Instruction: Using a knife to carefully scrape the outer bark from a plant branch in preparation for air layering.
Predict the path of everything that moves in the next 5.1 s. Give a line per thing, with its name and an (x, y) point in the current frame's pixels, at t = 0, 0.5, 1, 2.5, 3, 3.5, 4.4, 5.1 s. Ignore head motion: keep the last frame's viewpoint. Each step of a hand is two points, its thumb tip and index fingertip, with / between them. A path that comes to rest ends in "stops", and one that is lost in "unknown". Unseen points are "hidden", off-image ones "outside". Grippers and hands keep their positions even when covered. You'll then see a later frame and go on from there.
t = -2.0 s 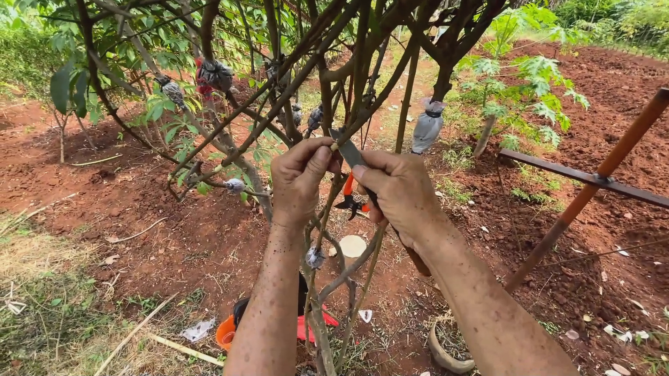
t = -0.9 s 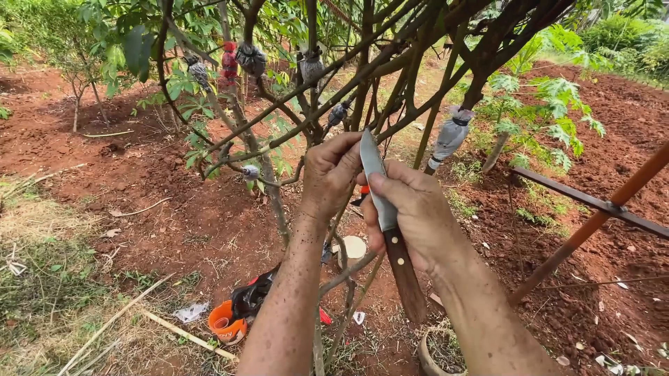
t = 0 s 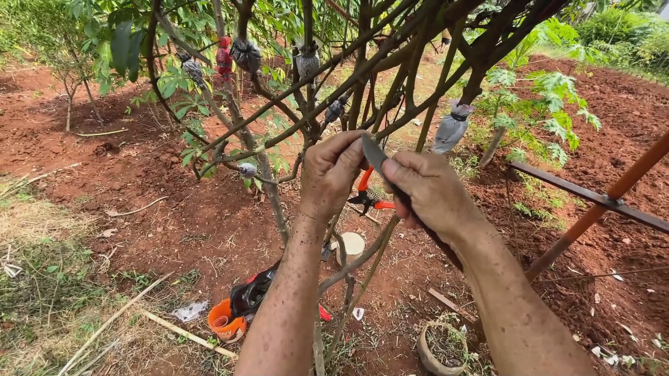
wooden-handled knife: (410, 205) (370, 230) (375, 226) (402, 214) (419, 217) (436, 181) (420, 167) (391, 210)
left hand: (360, 137)/(375, 134) (356, 143)/(369, 140) (359, 145)/(370, 143) (359, 141)/(369, 134) (361, 139)/(370, 136) (359, 139)/(358, 129) (346, 138)/(352, 127) (354, 135)/(361, 127)
right hand: (384, 163)/(383, 193) (362, 165)/(350, 184) (361, 164)/(349, 183) (383, 164)/(375, 191) (404, 186)/(393, 210) (423, 155)/(402, 153) (407, 144)/(387, 137) (382, 153)/(371, 158)

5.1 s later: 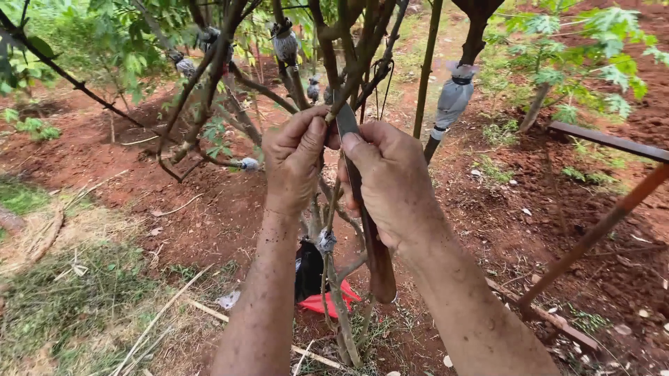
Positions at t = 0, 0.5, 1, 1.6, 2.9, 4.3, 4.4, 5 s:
wooden-handled knife: (364, 203) (335, 213) (364, 180) (383, 191) (366, 112) (252, 183) (254, 188) (282, 211)
left hand: (320, 119)/(328, 109) (319, 123)/(331, 114) (315, 125)/(329, 116) (310, 125)/(325, 118) (326, 134)/(330, 114) (176, 155)/(178, 138) (174, 158)/(179, 140) (190, 159)/(191, 139)
right hand: (345, 138)/(336, 144) (331, 143)/(327, 147) (350, 158)/(352, 143) (355, 151)/(352, 138) (356, 105)/(344, 91) (215, 180)/(221, 141) (213, 185)/(222, 142) (259, 179)/(253, 183)

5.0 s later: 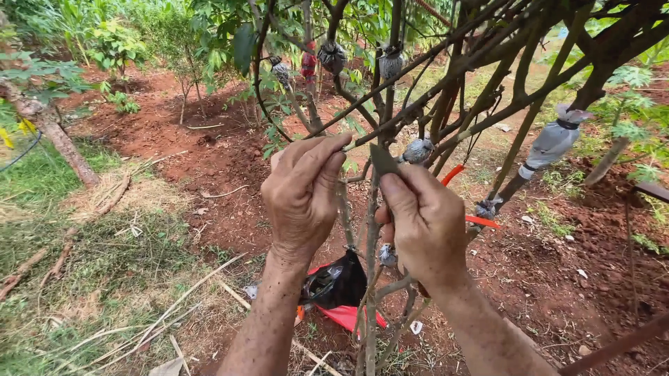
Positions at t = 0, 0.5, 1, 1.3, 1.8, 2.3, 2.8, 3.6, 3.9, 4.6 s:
wooden-handled knife: (402, 214) (393, 223) (392, 256) (356, 255) (321, 243) (286, 237) (263, 251) (240, 249) (234, 247) (247, 251)
left hand: (339, 152)/(346, 136) (344, 157)/(346, 140) (264, 179)/(260, 163) (265, 162)/(263, 143) (290, 161)/(290, 151) (286, 165)/(290, 156) (278, 168)/(285, 158) (277, 168)/(290, 163) (277, 167)/(290, 162) (280, 167)/(293, 159)
right hand: (390, 181)/(377, 184) (369, 172)/(354, 185) (374, 218)/(362, 222) (340, 229)/(328, 211) (311, 208)/(304, 208) (286, 194)/(282, 196) (277, 199)/(269, 197) (266, 191)/(259, 193) (264, 185)/(257, 188) (274, 189)/(265, 190)

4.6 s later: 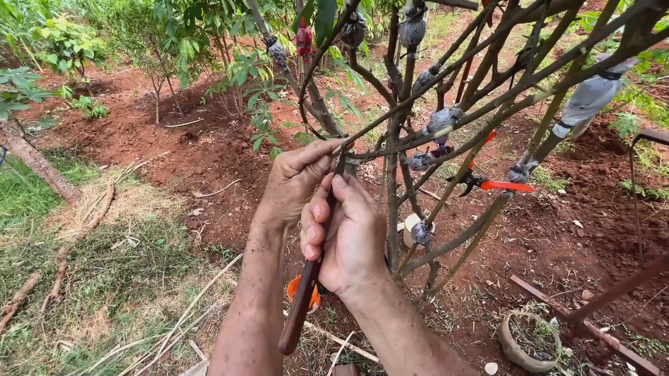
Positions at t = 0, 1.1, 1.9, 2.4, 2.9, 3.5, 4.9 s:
wooden-handled knife: (317, 251) (387, 210) (388, 161) (388, 158) (388, 169) (369, 172) (358, 210)
left hand: (333, 154)/(345, 144) (330, 152)/(335, 141) (321, 147)/(328, 139) (331, 147)/(331, 126) (333, 148)/(336, 132) (334, 149)/(339, 132) (323, 145)/(332, 138)
right hand: (334, 179)/(326, 182) (362, 194)/(358, 172) (347, 166)/(347, 137) (348, 161)/(352, 133) (344, 164)/(356, 140) (341, 169)/(351, 148) (349, 182)/(336, 177)

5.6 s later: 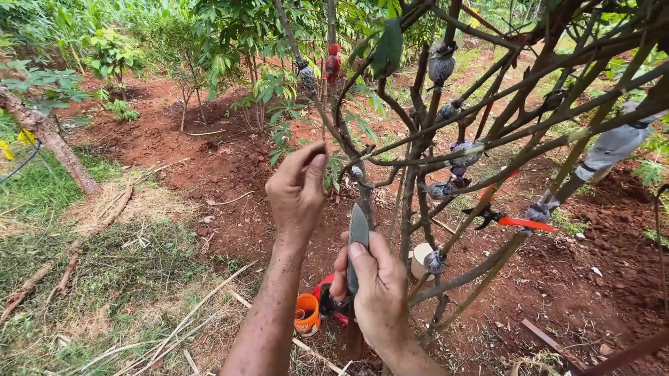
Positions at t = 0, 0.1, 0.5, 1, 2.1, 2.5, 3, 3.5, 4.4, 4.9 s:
wooden-handled knife: (356, 280) (370, 284) (436, 189) (408, 136) (420, 107) (418, 114) (404, 138) (398, 150) (395, 157) (426, 196)
left hand: (321, 158)/(321, 143) (319, 152)/(314, 137) (342, 130)/(340, 129) (329, 134)/(338, 121) (336, 132)/(347, 125) (339, 134)/(352, 130) (341, 133)/(353, 131) (341, 130)/(349, 123) (340, 132)/(348, 123) (350, 133)/(360, 130)
right hand: (356, 246)/(339, 242) (368, 251)/(353, 249) (422, 167)/(414, 165) (380, 132)/(369, 127) (380, 112)/(361, 115) (380, 119)/(365, 120) (372, 132)/(359, 125) (369, 138)/(361, 142) (363, 143)/(365, 157) (414, 171)/(412, 163)

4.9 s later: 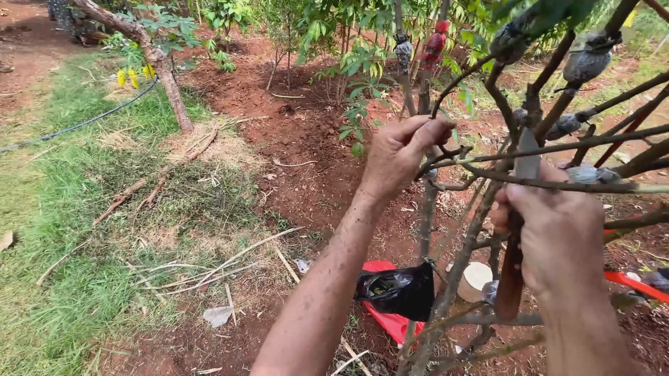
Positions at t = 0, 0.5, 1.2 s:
wooden-handled knife: (516, 221) (466, 303) (390, 366)
left hand: (442, 124)/(454, 122) (425, 116)/(449, 125) (412, 154)/(429, 138)
right hand: (510, 188)/(509, 177) (453, 298)/(454, 263) (386, 369)/(398, 360)

